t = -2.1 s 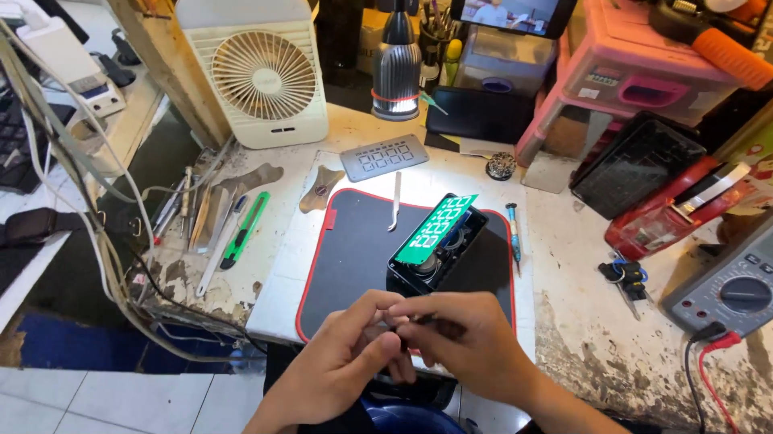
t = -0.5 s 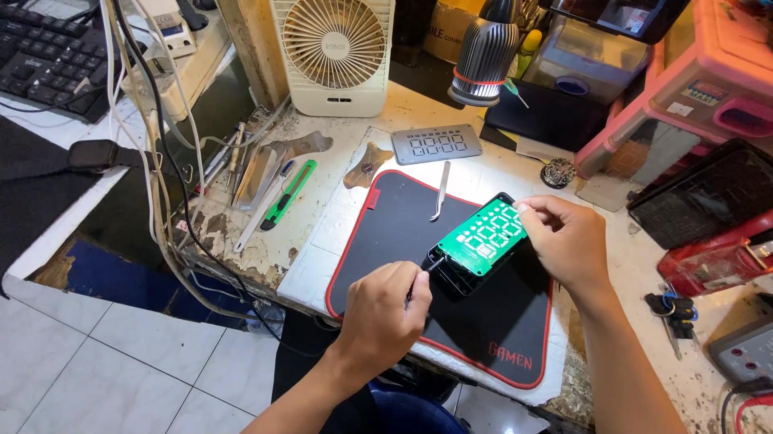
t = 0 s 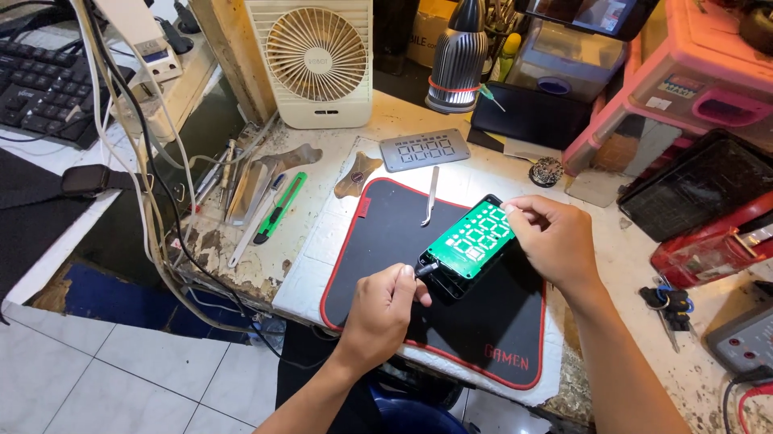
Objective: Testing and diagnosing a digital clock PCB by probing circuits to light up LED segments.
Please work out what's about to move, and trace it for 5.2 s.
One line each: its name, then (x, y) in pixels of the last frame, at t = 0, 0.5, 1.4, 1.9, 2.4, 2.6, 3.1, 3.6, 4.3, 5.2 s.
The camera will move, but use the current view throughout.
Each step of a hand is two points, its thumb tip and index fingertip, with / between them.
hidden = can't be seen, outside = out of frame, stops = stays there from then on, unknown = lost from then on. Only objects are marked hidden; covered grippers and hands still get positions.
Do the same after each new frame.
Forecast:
black power cable: (422, 272) (418, 266) (421, 264) (422, 268) (426, 265) (426, 265) (429, 267) (426, 270) (406, 294) (406, 294)
left hand: (408, 267)/(421, 303) (403, 265)/(424, 298) (403, 257)/(421, 300) (421, 264)/(432, 302) (428, 263)/(430, 299) (429, 264)/(430, 302) (431, 265)/(432, 302) (436, 269)/(433, 301) (484, 220)/(509, 232) (464, 215)/(486, 240)

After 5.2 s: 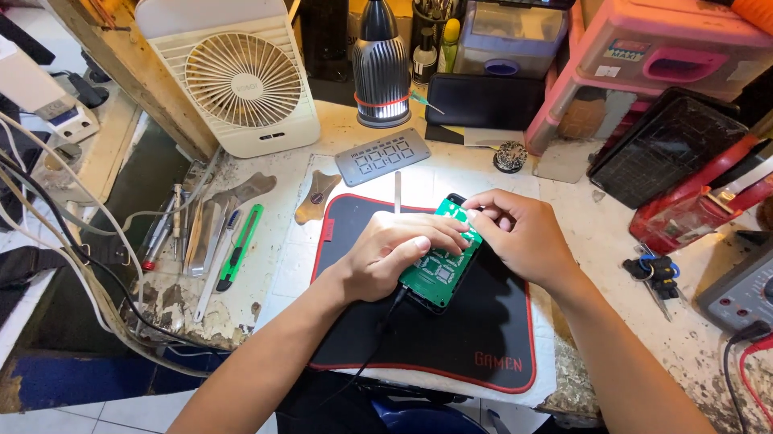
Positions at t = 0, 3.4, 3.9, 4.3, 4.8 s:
digital clock with green PCB in black case: (442, 257) (468, 239) (447, 252) stops
left hand: (425, 238)/(456, 256) (427, 210)/(434, 221) (437, 208)/(441, 213) (438, 205)/(438, 217) (433, 198)/(433, 216)
right hand: (482, 222)/(469, 210) (492, 217)/(485, 212) (479, 220)/(471, 211) (484, 219)/(473, 209) (493, 214)/(476, 201)

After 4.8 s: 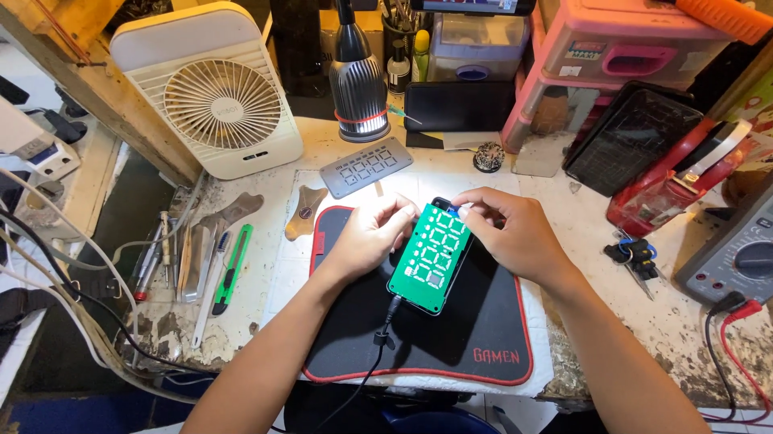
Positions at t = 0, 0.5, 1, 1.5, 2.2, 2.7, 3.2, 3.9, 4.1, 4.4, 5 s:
left hand: (415, 208)/(416, 225) (371, 181)/(375, 209) (329, 163)/(350, 170) (355, 205)/(335, 153) (355, 191)/(330, 153) (346, 178)/(341, 158) (349, 184)/(350, 175) (347, 191)/(351, 201) (349, 195)/(351, 208) (351, 198)/(351, 212) (355, 195)/(354, 207)
right hand: (472, 218)/(456, 207) (498, 183)/(500, 159) (510, 183)/(505, 174) (502, 190)/(493, 180) (493, 194)/(482, 188) (488, 196)/(477, 190) (487, 195)/(477, 189) (497, 194)/(483, 184) (505, 190)/(494, 184) (513, 197)/(502, 195) (505, 191)/(500, 186)

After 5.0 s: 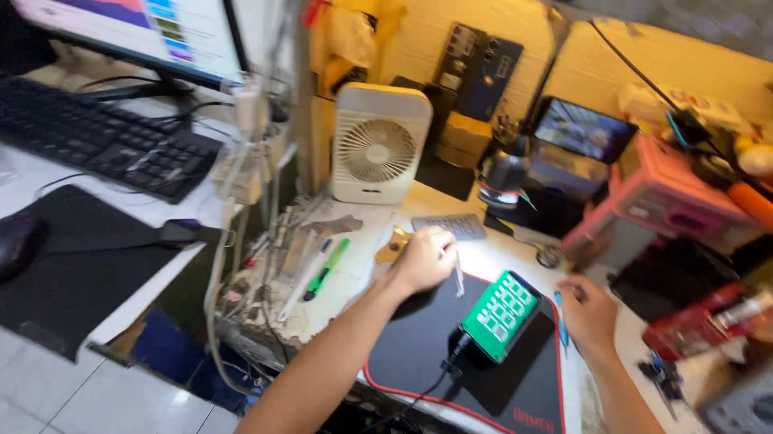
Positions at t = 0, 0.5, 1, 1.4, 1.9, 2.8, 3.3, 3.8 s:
left hand: (453, 244)/(447, 253) (455, 249)/(451, 256) (465, 254)/(460, 259) (469, 256)/(463, 262) (471, 254)/(466, 263) (456, 252)/(455, 258) (455, 258)/(458, 248) (459, 254)/(463, 241)
right hand: (565, 285)/(561, 280) (574, 295)/(565, 285) (567, 296)/(560, 282) (568, 295)/(561, 282) (565, 296)/(559, 282) (599, 320)/(568, 309) outside outside

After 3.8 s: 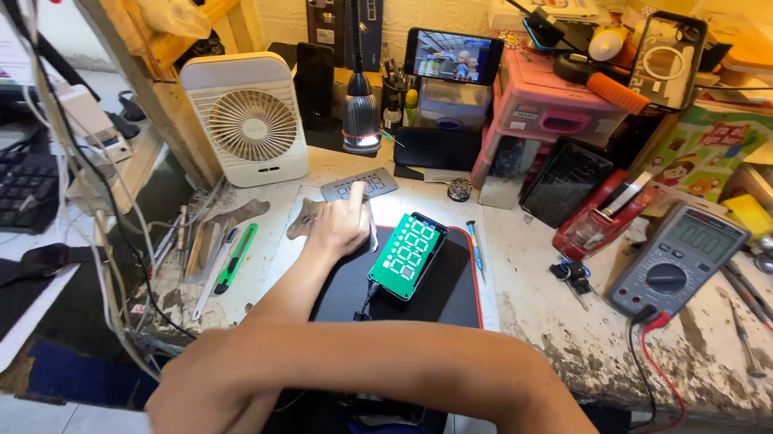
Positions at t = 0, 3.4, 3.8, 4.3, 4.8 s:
left hand: (360, 207)/(364, 194) (341, 211)/(345, 210) (373, 245)/(373, 250) (369, 238)/(378, 236) (345, 215)/(338, 179)
right hand: outside/(198, 423) (488, 369)/(515, 382) (447, 214)/(448, 212) (449, 218)/(449, 217) (471, 235)/(470, 209)

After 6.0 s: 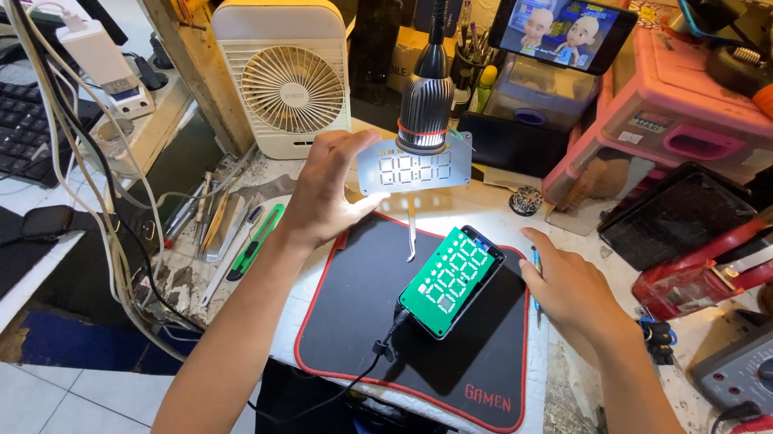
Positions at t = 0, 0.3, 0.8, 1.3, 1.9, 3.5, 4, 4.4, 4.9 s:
grey digit stencil plate: (414, 166) (412, 164) (407, 164) (405, 179) stops
left hand: (381, 192)/(373, 135) (376, 191)/(369, 133) (376, 193)/(365, 135) (391, 208)/(378, 148) (371, 166)/(376, 195) (377, 201)/(370, 225) (398, 271)/(396, 257) (445, 344)/(430, 286) (453, 346)/(441, 294)
right hand: (525, 262)/(530, 232) (523, 265)/(528, 235) (528, 262)/(523, 236) (529, 262)/(523, 236) (530, 264)/(532, 237) (535, 250)/(534, 248) (550, 244)/(548, 234) (512, 266)/(499, 254) (497, 278)/(502, 252)

